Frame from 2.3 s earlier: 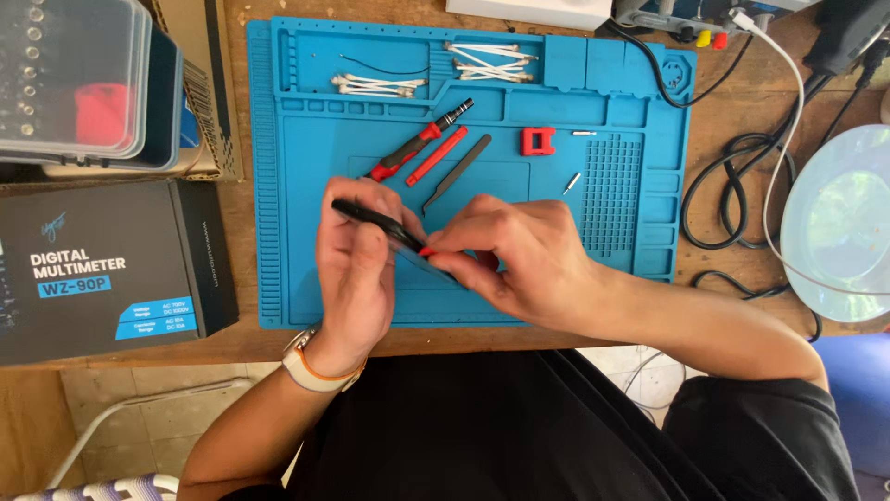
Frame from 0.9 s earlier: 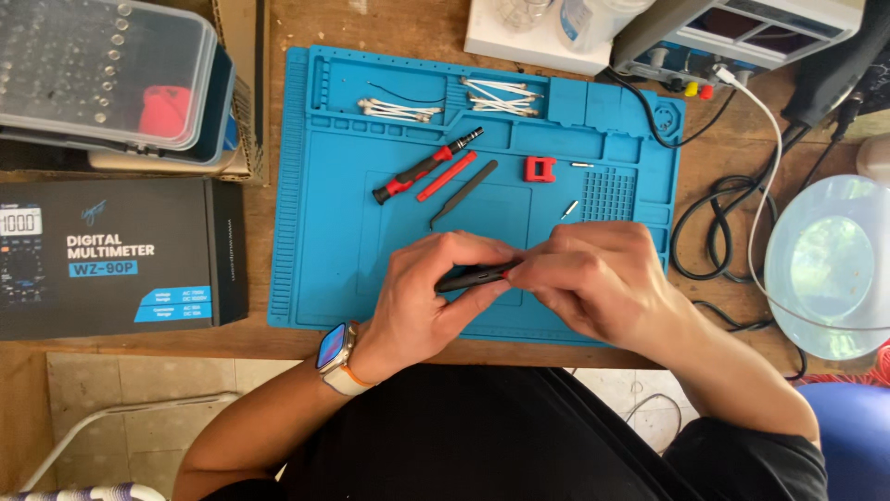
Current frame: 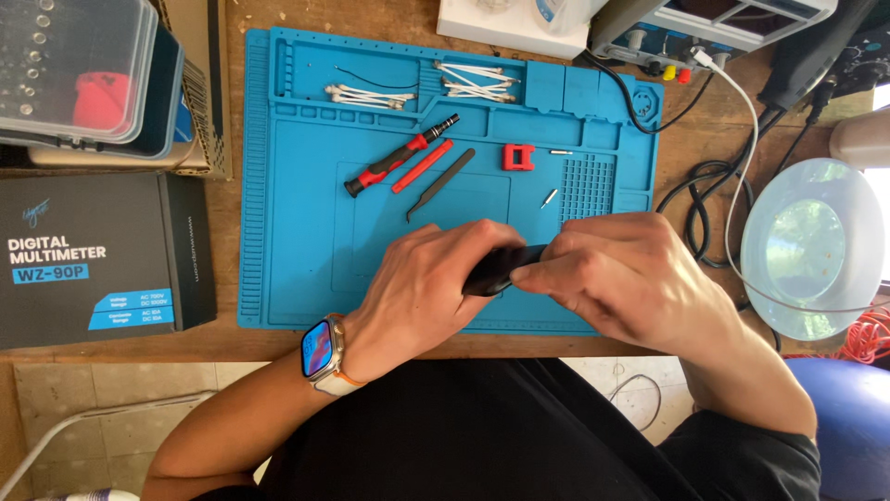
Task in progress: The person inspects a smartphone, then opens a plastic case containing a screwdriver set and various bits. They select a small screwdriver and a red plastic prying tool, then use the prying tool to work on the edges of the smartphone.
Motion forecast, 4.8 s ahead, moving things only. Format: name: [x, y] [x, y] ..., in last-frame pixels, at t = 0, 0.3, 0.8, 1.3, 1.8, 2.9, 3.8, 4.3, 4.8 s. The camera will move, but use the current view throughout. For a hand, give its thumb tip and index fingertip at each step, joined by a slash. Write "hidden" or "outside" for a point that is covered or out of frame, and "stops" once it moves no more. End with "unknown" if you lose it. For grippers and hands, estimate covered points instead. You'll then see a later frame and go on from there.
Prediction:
black smartphone: [501, 267] [511, 271] [499, 263] [506, 266] [476, 268] [434, 284] [426, 283] [420, 283] [429, 275]
red plastic prying pick: hidden hidden [548, 250] [559, 265] [541, 260] [436, 285] [428, 281] [410, 282] [437, 249]
left hand: [511, 278]/[512, 261] [524, 281]/[521, 257] [483, 280]/[480, 266] [497, 280]/[477, 274] [456, 282]/[456, 262] [441, 288]/[438, 274] [421, 301]/[409, 280] stops
right hand: [546, 287]/[531, 283] [552, 285]/[529, 289] [558, 261]/[561, 249] [556, 278]/[559, 272] [540, 269]/[548, 269] [448, 292]/[456, 286] [438, 289]/[443, 279] [417, 289]/[424, 277] [438, 262]/[446, 254]

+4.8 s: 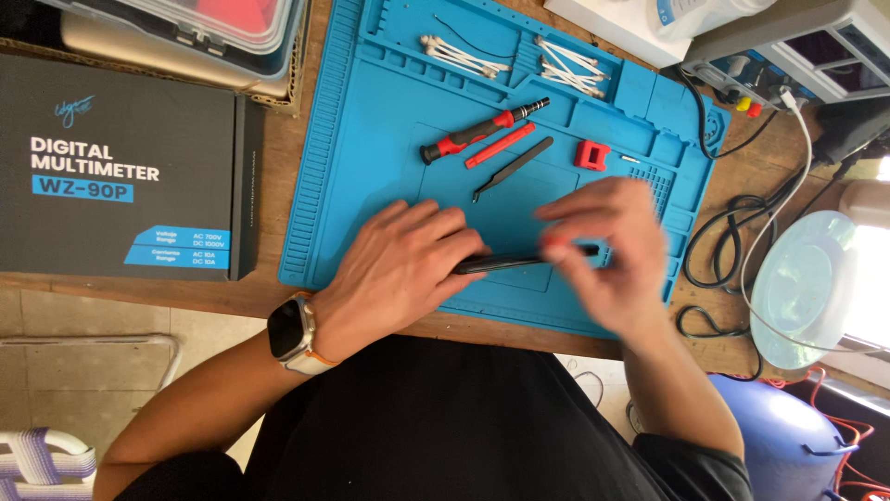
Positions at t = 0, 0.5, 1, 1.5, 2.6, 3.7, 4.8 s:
black smartphone: [501, 260] [516, 262] [516, 239] [516, 241] [487, 244] [474, 235] [542, 257]
red plastic prying pick: [552, 241] [572, 224] [571, 146] [571, 146] [539, 145] [591, 250] [570, 262]
left hand: [483, 280]/[474, 260] [515, 269]/[522, 250] [531, 233]/[524, 220] [531, 250]/[512, 221] [515, 289]/[506, 162] [508, 268]/[477, 179] [527, 259]/[544, 233]
right hand: [546, 254]/[548, 246] [581, 253]/[561, 231] [574, 242]/[565, 224] [563, 265]/[564, 244] [547, 173]/[538, 141] [587, 263]/[587, 245] [564, 273]/[583, 275]

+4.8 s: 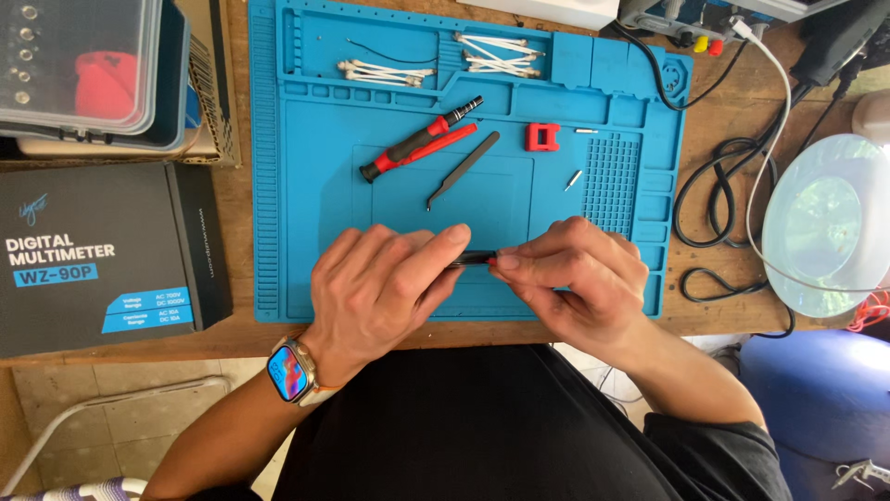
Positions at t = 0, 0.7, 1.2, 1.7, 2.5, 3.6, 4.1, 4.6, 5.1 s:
black smartphone: [470, 259] [524, 250] [520, 252] [476, 255] [470, 269] [458, 246] [457, 234] [467, 224] [450, 217]
red plastic prying pick: [492, 260] [540, 246] [536, 249] [528, 250] [546, 265] [498, 276] [504, 260] [524, 236] [501, 213]
left hand: [462, 262]/[460, 236] [493, 240]/[527, 221] [504, 244]/[523, 229] [502, 300]/[494, 225] [494, 324]/[501, 238] [464, 268]/[457, 252] [460, 244]/[446, 240] [471, 242]/[454, 225] [456, 233]/[434, 221]
right hand: [498, 270]/[513, 270] [537, 258]/[556, 262] [530, 261]/[549, 266] [523, 265]/[539, 259] [537, 283]/[559, 257] [489, 297]/[515, 279] [508, 271]/[522, 258] [537, 214]/[535, 247] [511, 219]/[534, 189]

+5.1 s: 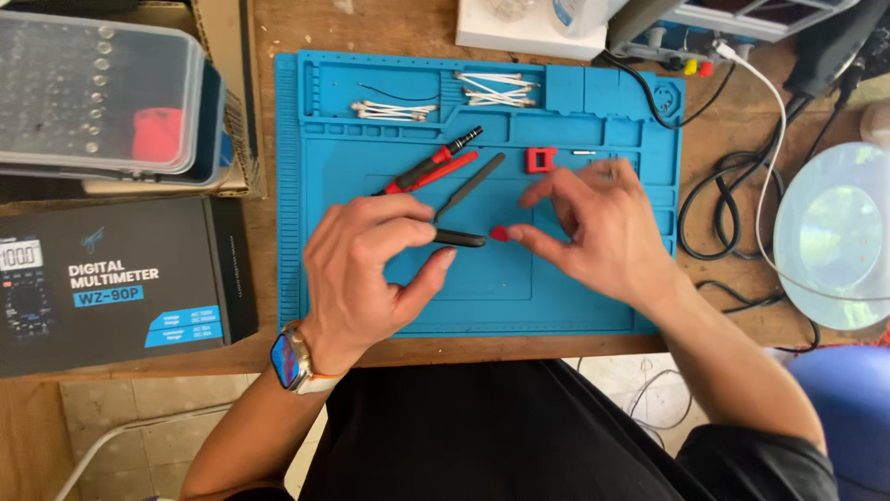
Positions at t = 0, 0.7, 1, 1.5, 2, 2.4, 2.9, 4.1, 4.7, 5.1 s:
black smartphone: [448, 238] [456, 265] [463, 270] [459, 283] [459, 286] [455, 284] [471, 288] [453, 274] [400, 264] [391, 261]
red plastic prying pick: [499, 234] [518, 217] [533, 208] [480, 265] [463, 267] [460, 275] hidden [497, 271] [463, 282] [463, 291]
left hand: [453, 252]/[433, 242] [451, 272]/[444, 274] [457, 280]/[452, 279] [466, 297]/[443, 287] [466, 299]/[447, 290] [462, 302]/[445, 289] [486, 305]/[462, 293] [477, 296]/[441, 275] [447, 268]/[365, 245] [426, 255]/[350, 237]
right hand: [510, 239]/[530, 211] [512, 235]/[520, 228] [518, 223]/[512, 224] [490, 281]/[489, 266] [465, 280]/[485, 276] [465, 289]/[494, 279] [484, 287]/[523, 286] [490, 285]/[500, 286] [461, 291]/[481, 292] [464, 297]/[487, 300]

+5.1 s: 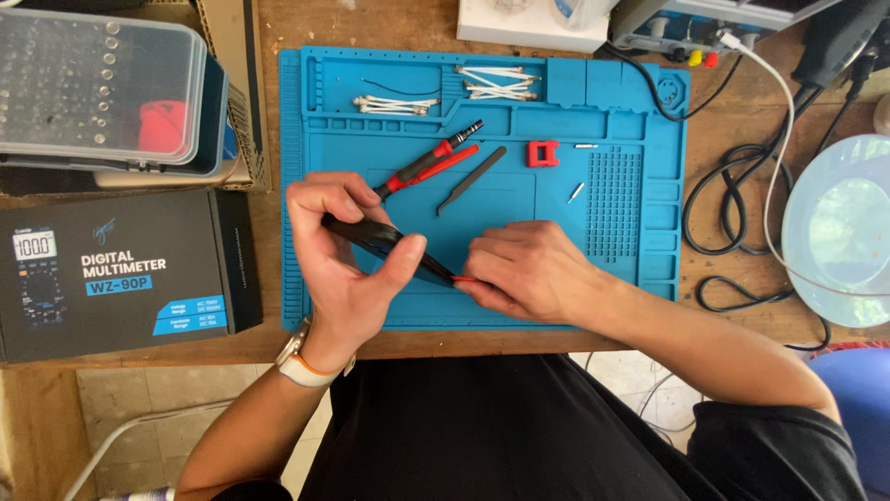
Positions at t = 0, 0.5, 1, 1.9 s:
black smartphone: [388, 248] [386, 250] [400, 263] [446, 238]
left hand: [422, 242]/[348, 225] [416, 242]/[348, 212] [420, 285]/[391, 198] [439, 259]/[418, 163]
right hand: [462, 286]/[486, 289] [469, 277]/[497, 279] [445, 326]/[437, 242] [462, 319]/[445, 250]

